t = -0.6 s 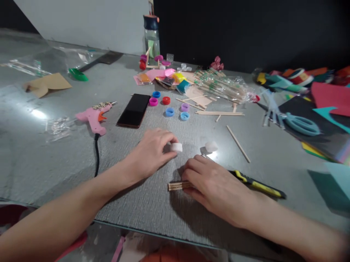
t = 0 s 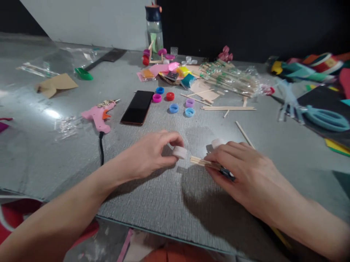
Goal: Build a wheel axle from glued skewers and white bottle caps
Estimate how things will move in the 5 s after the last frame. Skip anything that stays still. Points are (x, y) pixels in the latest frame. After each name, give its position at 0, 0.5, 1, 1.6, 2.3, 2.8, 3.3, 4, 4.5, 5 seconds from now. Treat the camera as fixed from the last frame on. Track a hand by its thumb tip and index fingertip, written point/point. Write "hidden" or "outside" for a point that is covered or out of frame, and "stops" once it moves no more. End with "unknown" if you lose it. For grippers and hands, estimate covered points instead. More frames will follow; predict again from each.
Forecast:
white bottle cap: (180, 152) (184, 157) (183, 161) (183, 159) (184, 160) (184, 161) (182, 154) (177, 145) (72, 51) hidden
bundle of short glued skewers: (205, 163) (204, 163) (199, 166) (199, 163) (199, 163) (199, 164) (203, 160) (187, 180) stops
pink hot glue gun: (98, 116) (98, 116) (98, 116) (98, 116) (98, 116) (98, 116) (98, 116) (98, 116) (112, 114) (126, 112)
left hand: (176, 157)/(182, 152) (182, 162)/(186, 157) (187, 163)/(186, 163) (188, 163)/(190, 160) (186, 163)/(191, 159) (188, 165)/(191, 159) (184, 159)/(189, 153) (180, 149)/(184, 144) (89, 56)/(68, 34) unknown
right hand: (210, 166)/(208, 168) (213, 168)/(212, 171) (208, 170)/(208, 175) (208, 166)/(205, 169) (207, 167)/(207, 170) (207, 168)/(209, 174) (208, 163)/(207, 166) (205, 165)/(200, 165) unknown

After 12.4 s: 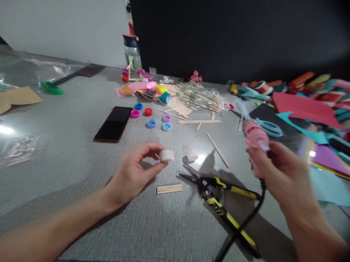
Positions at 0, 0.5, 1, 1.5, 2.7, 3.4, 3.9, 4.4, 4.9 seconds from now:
white bottle cap: (167, 155) (164, 156) (163, 156) (162, 159) (172, 174) (172, 176) (169, 174) (169, 180) (170, 180)
bundle of short glued skewers: (170, 189) (170, 189) (170, 189) (173, 192) (190, 177) (188, 179) (190, 176) (182, 181) (182, 182)
pink hot glue gun: (235, 149) (233, 136) (231, 139) stops
left hand: (167, 162)/(165, 153) (163, 163)/(162, 153) (163, 162)/(161, 153) (160, 167)/(160, 155) (171, 178)/(177, 172) (169, 180)/(178, 174) (170, 179)/(173, 173) (172, 184)/(174, 179) (173, 184)/(174, 180)

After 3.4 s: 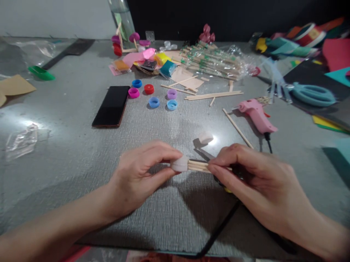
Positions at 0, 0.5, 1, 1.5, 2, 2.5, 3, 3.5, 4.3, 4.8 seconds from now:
bundle of short glued skewers: (201, 167) (202, 162) (193, 168) (192, 169) (192, 168) (190, 169) (190, 172) (195, 172) (203, 171) (206, 173)
left hand: (177, 168)/(188, 161) (178, 166)/(181, 160) (181, 171)/(183, 166) (182, 171)/(183, 167) (183, 172)/(184, 167) (178, 170)/(182, 159) (180, 172)/(181, 164) (180, 177)/(178, 162) (181, 171)/(189, 161) (205, 177)/(201, 166)
right hand: (213, 166)/(215, 178) (202, 168)/(201, 164) (201, 170)/(197, 173) (201, 170)/(198, 176) (201, 169)/(198, 175) (200, 172)/(198, 176) (200, 174)/(199, 182) (198, 175)/(199, 178) (286, 101)/(285, 104) (250, 117)/(259, 119)

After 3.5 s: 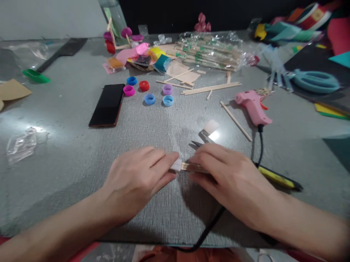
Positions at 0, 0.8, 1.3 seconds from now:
bundle of short glued skewers: (192, 167) (198, 165) (203, 167)
left hand: (177, 172)/(175, 157) (177, 166)/(184, 156) (202, 172)/(198, 160)
right hand: (195, 170)/(196, 172) (284, 89)/(283, 93) (248, 109)/(257, 110)

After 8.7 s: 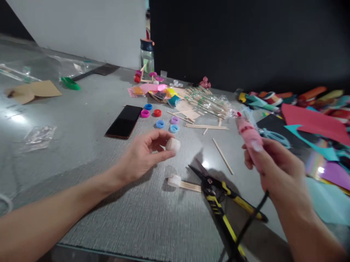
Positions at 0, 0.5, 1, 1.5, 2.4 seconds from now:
white bottle cap: (174, 180) (174, 180) (176, 180) (177, 181) (191, 172)
bundle of short glued skewers: (191, 187) (191, 187) (192, 186) (190, 198) (187, 193)
pink hot glue gun: (252, 140) (237, 141) (232, 150) stops
right hand: (252, 144)/(244, 142) (237, 144)/(241, 143) (186, 191)/(191, 188) (194, 180)/(185, 177) (197, 177)/(186, 166)

